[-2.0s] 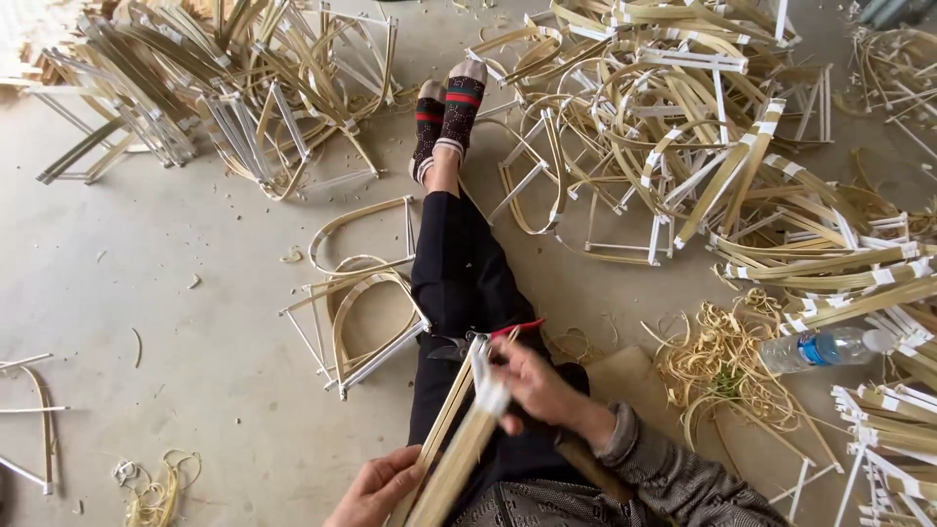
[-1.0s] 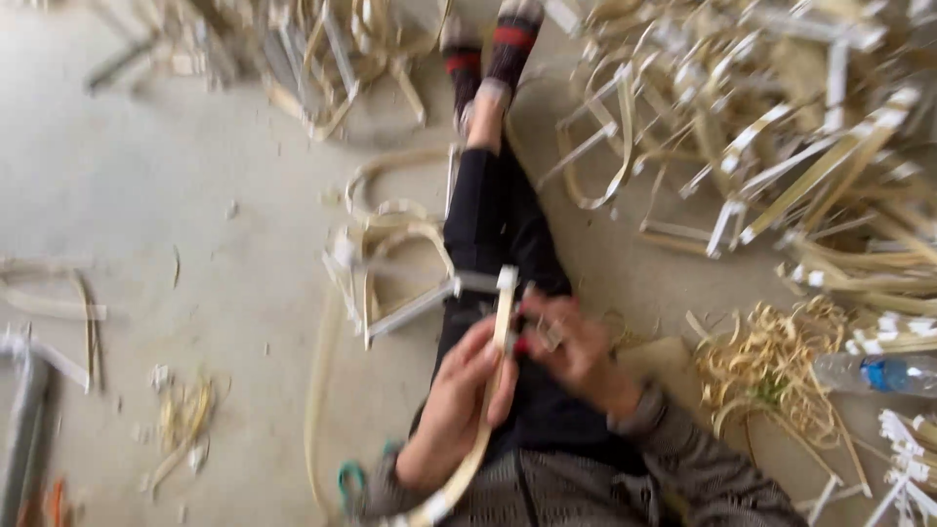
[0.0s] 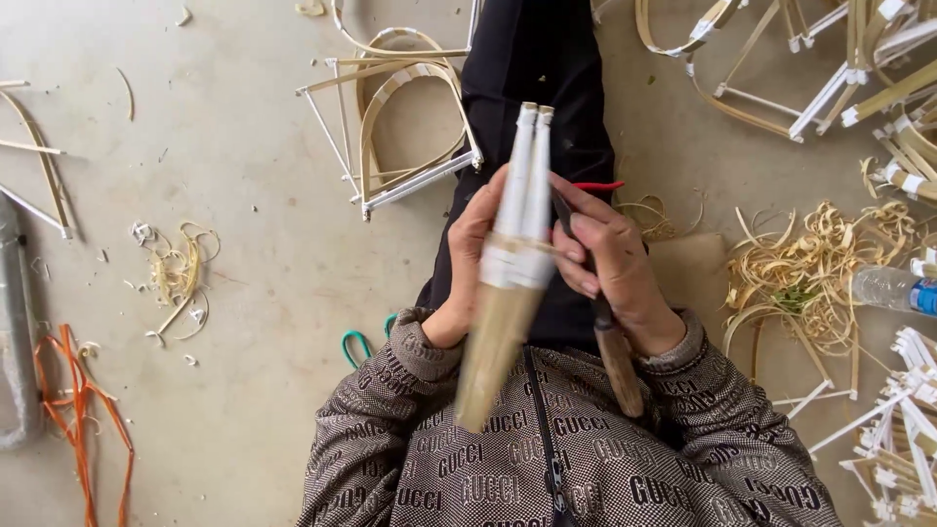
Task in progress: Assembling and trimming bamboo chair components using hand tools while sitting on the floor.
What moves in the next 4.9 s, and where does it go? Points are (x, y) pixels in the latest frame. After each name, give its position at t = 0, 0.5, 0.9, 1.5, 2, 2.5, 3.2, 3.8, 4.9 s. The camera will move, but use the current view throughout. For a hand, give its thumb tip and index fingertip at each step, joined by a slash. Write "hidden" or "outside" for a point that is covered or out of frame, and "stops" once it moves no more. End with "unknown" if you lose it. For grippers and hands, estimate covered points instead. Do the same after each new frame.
U-shaped bamboo frame with white crossbars: (508, 271) (489, 251) (437, 252) (436, 231) (447, 241) (396, 232) (449, 236) (485, 140) outside
knife with wooden handle: (603, 315) (597, 308) (619, 296) (602, 312) (588, 324) (622, 298) (588, 329) (605, 328) (537, 327)
left hand: (521, 212)/(517, 169) (516, 198)/(518, 180) (529, 212)/(535, 172) (541, 215)/(562, 176) (514, 167)/(513, 131) (463, 144)/(448, 103) (522, 160)/(519, 116) (427, 143)/(409, 108) (511, 82)/(496, 30)
right hand: (578, 219)/(546, 187) (582, 206)/(567, 147) (608, 200)/(583, 149) (645, 169)/(676, 109) (565, 236)/(541, 186) (638, 208)/(619, 166) (575, 242)/(544, 202) (644, 219)/(656, 173) outside

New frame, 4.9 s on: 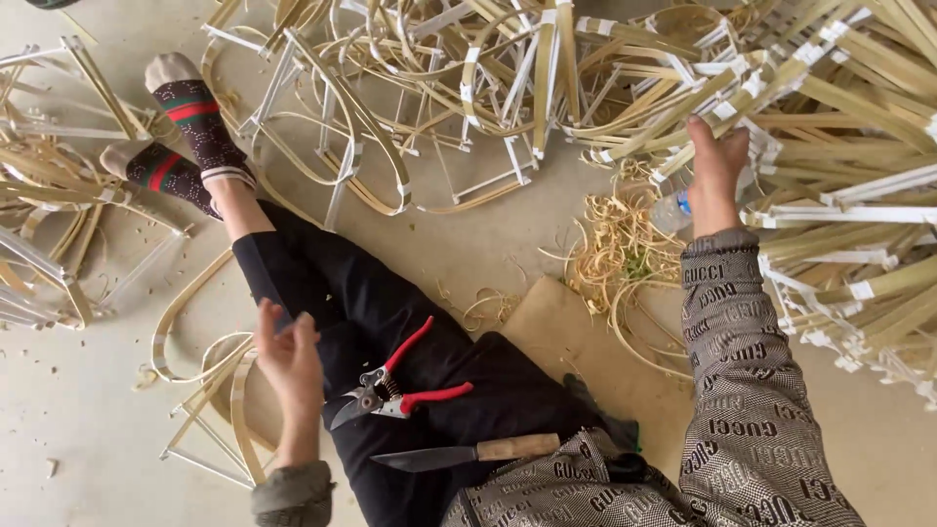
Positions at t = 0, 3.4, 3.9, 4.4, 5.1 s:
small bamboo frame with white crossbars: hidden (692, 61) outside outside (393, 227)
right hand: (688, 118)/(744, 122) (663, 103)/(691, 97) outside outside (374, 17)/(375, 4)

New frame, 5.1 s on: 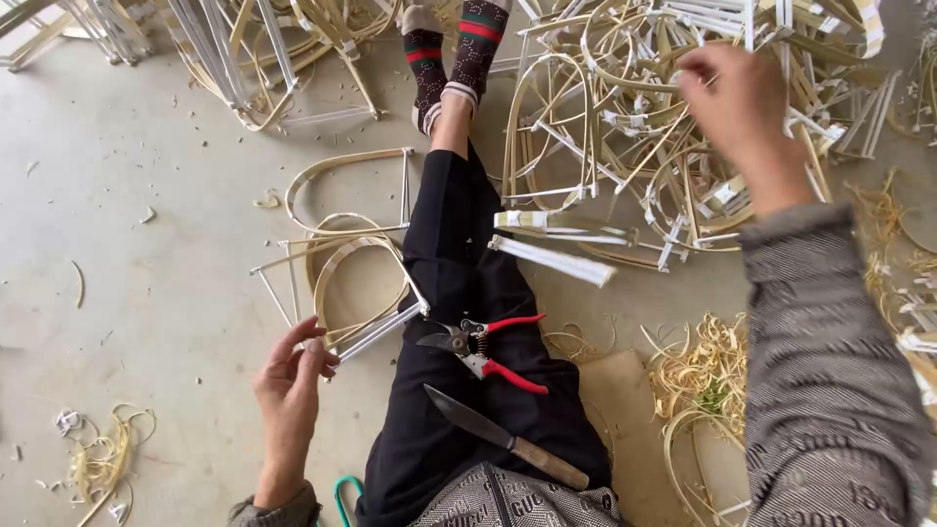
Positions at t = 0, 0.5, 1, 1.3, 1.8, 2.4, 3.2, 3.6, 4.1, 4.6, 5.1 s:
small bamboo frame with white crossbars: (559, 246) (537, 295) (537, 295) (537, 295) (537, 295) (537, 295) (600, 199) (713, 100) (678, 122) (678, 122) hidden
large U-shaped bamboo frame with white crossbars: (717, 44) (677, 87) (535, 243) (427, 270) (512, 249) (629, 167) hidden hidden hidden hidden hidden
U-shaped bamboo frame with white crossbars: (351, 190) (351, 190) (351, 190) (351, 190) (351, 190) (351, 190) (351, 190) (320, 209) (304, 255) (363, 425) (377, 459)
left hand: (313, 344)/(311, 320) (336, 339)/(335, 314) (429, 296)/(424, 261) (432, 310)/(453, 290) (408, 318)/(415, 295) (356, 311)/(337, 290) (371, 251)/(380, 221) (328, 220)/(335, 214) (222, 259)/(191, 230) (365, 359)/(369, 332) (410, 373)/(423, 359)
right hand: (670, 94)/(675, 86) (655, 142)/(664, 119) (577, 313)/(547, 297) (557, 308)/(559, 259) (487, 316)/(476, 272) (626, 199)/(620, 181) (676, 215)/(669, 196) (747, 185)/(791, 159) (488, 404)/(483, 332) (498, 393)/(495, 332) (510, 356)/(502, 316)

